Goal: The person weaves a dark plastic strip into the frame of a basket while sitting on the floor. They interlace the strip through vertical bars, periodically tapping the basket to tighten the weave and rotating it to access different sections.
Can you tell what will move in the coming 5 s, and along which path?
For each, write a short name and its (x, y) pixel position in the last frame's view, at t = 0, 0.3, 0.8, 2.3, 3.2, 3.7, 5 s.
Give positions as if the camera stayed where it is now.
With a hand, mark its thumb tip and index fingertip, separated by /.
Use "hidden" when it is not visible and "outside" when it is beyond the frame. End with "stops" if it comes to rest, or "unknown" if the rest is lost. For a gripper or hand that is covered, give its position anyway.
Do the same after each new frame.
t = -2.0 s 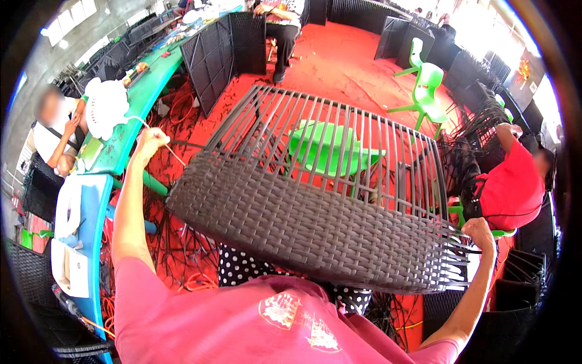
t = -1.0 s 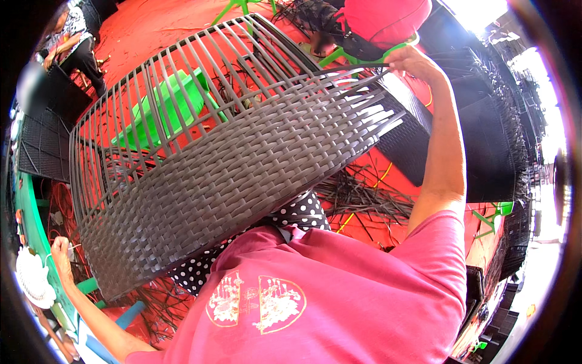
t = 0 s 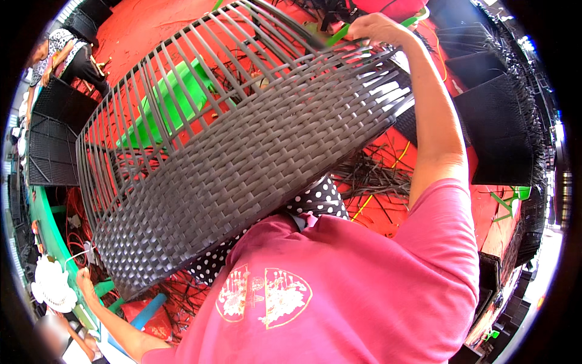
dark plastic strip: (207, 109) (222, 107) (222, 107) (222, 107) (222, 107) (222, 107) hidden
dark plastic strip: hidden hidden hidden (332, 123) (304, 40) (306, 43) (299, 44)
left hand: (83, 271)/(84, 274) (69, 320)/(63, 291) (287, 280)/(295, 259) (327, 126)/(320, 135) (280, 36)/(285, 32) (285, 29)/(284, 26) (290, 40)/(284, 37)
right hand: (362, 35)/(360, 35) (415, 95)/(414, 101) (320, 189)/(322, 178) (347, 138)/(342, 122) (316, 39)/(312, 38) (316, 42)/(311, 43) (307, 38)/(303, 35)

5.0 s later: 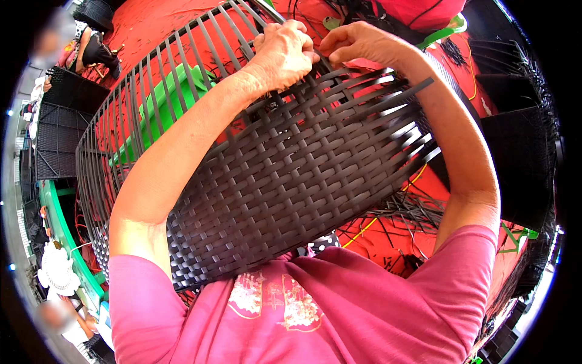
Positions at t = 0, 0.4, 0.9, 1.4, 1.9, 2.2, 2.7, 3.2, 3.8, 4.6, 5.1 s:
dark plastic strip: (323, 60) (294, 35) (299, 80) (269, 72) (257, 86) (231, 86) (215, 89) (210, 127) (187, 128) (164, 147) (155, 152)
left hand: (312, 54)/(306, 50) (287, 31)/(281, 41) (282, 78)/(278, 80) (265, 63)/(256, 67) (249, 88)/(249, 87) (217, 85)/(218, 85) (212, 100)/(212, 96) (202, 129)/(202, 118) (164, 141)/(162, 134) (147, 159)/(148, 153) (147, 154)/(147, 154)
right hand: (333, 54)/(329, 48) (307, 46)/(301, 48) (312, 73)/(317, 73) (273, 74)/(274, 72) (261, 82)/(261, 81) (240, 85)/(243, 83) (220, 93)/(217, 84) (214, 118)/(212, 116) (190, 121)/(191, 117) (164, 140)/(161, 140) (157, 146)/(156, 142)

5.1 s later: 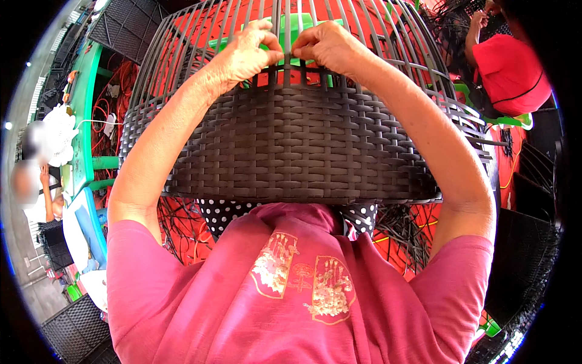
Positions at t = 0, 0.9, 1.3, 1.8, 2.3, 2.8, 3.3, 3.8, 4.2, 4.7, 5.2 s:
dark plastic strip: (287, 57) (271, 68) (251, 50) (247, 58) (241, 69) (214, 51) (216, 65) (191, 69) (197, 71) (164, 66) (181, 75)
left hand: (280, 54)/(276, 54) (264, 72)/(264, 65) (245, 53)/(242, 51) (220, 65)/(223, 60) (232, 72)/(231, 65) (205, 54)/(202, 58) (208, 75)/(212, 69) (179, 69)/(183, 65) (189, 82)/(194, 64) (147, 66)/(146, 66) (170, 86)/(173, 78)
right hand: (297, 54)/(293, 51) (276, 63)/(274, 65) (256, 45)/(256, 43) (255, 52)/(260, 53) (244, 64)/(240, 64) (221, 48)/(223, 48) (217, 62)/(214, 63) (194, 65)/(195, 65) (201, 68)/(200, 69) (167, 60)/(168, 59) (185, 71)/(189, 71)

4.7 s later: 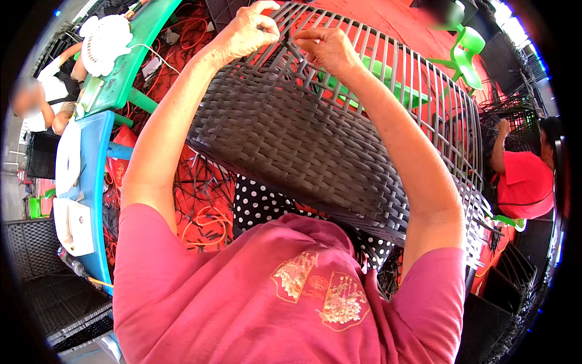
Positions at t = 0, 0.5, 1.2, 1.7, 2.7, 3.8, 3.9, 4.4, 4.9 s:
dark woven basket frame: (327, 114) (327, 114) (327, 114) (327, 114) (327, 114) (324, 118) (327, 119) (343, 128) (361, 141)
dark plastic strip: (289, 46) (289, 64) (268, 60) (259, 50) (253, 60) (247, 61) (245, 63) (344, 90) (352, 110)
left hand: (273, 34)/(271, 34) (269, 66)/(273, 59) (242, 57)/(250, 53) (238, 40)/(240, 41) (235, 51)/(234, 53) (120, 51)/(117, 56) (81, 68)/(81, 73) (228, 59)/(225, 65) (147, 65)/(143, 66)
right hand: (297, 43)/(295, 43) (296, 62)/(298, 65) (287, 63)/(287, 62) (258, 36)/(261, 32) (250, 54)/(248, 56) (276, 201)/(255, 148) (301, 217)/(273, 170) (306, 196)/(275, 167) (289, 199)/(267, 172)

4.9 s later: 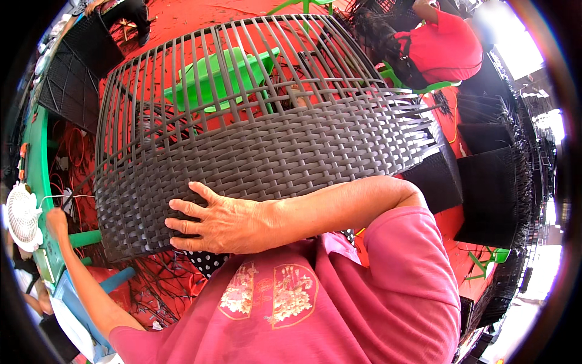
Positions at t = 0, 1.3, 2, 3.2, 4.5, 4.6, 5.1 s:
dark woven basket frame: (250, 132) (233, 132) (239, 137) (254, 150) (257, 146) stops
dark plastic strip: (232, 107) (228, 116) (228, 116) (224, 131) (225, 121) (231, 117) (266, 111)
left hand: (60, 209)/(58, 211) (89, 225)/(103, 218) (139, 257)/(126, 237) (116, 201)/(119, 203) (65, 232)/(67, 241) (68, 234)/(69, 241) (87, 212)/(85, 201)
right hand: (210, 245)/(176, 241) (352, 47)/(361, 62) (365, 58)/(372, 69) (373, 89)/(371, 77) (342, 145)/(345, 125) (411, 95)/(410, 87) (396, 102)/(392, 102)

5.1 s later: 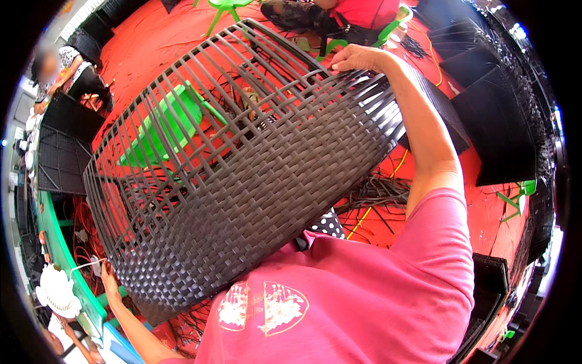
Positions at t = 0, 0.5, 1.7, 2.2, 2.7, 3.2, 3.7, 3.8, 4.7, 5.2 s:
dark plastic strip: (214, 136) (234, 130) (180, 170) (216, 136) (225, 132) (196, 154) (209, 149) (213, 158) hidden hidden
left hand: (108, 268)/(104, 259) (103, 256)/(106, 255) (103, 259)/(103, 255) (109, 256)/(110, 258) (109, 259)/(109, 259) (151, 215)/(124, 166) (252, 177)/(223, 131) (257, 199)/(230, 148) (203, 228)/(167, 184) (153, 247)/(117, 221)
right hand: (335, 70)/(334, 71) (388, 58)/(387, 57) (379, 54)/(379, 54) (371, 52)/(367, 49) (364, 59)/(362, 57) (282, 111)/(279, 72) (282, 128)/(280, 91) (291, 137)/(285, 100) (218, 210)/(199, 169) (189, 236)/(160, 199)

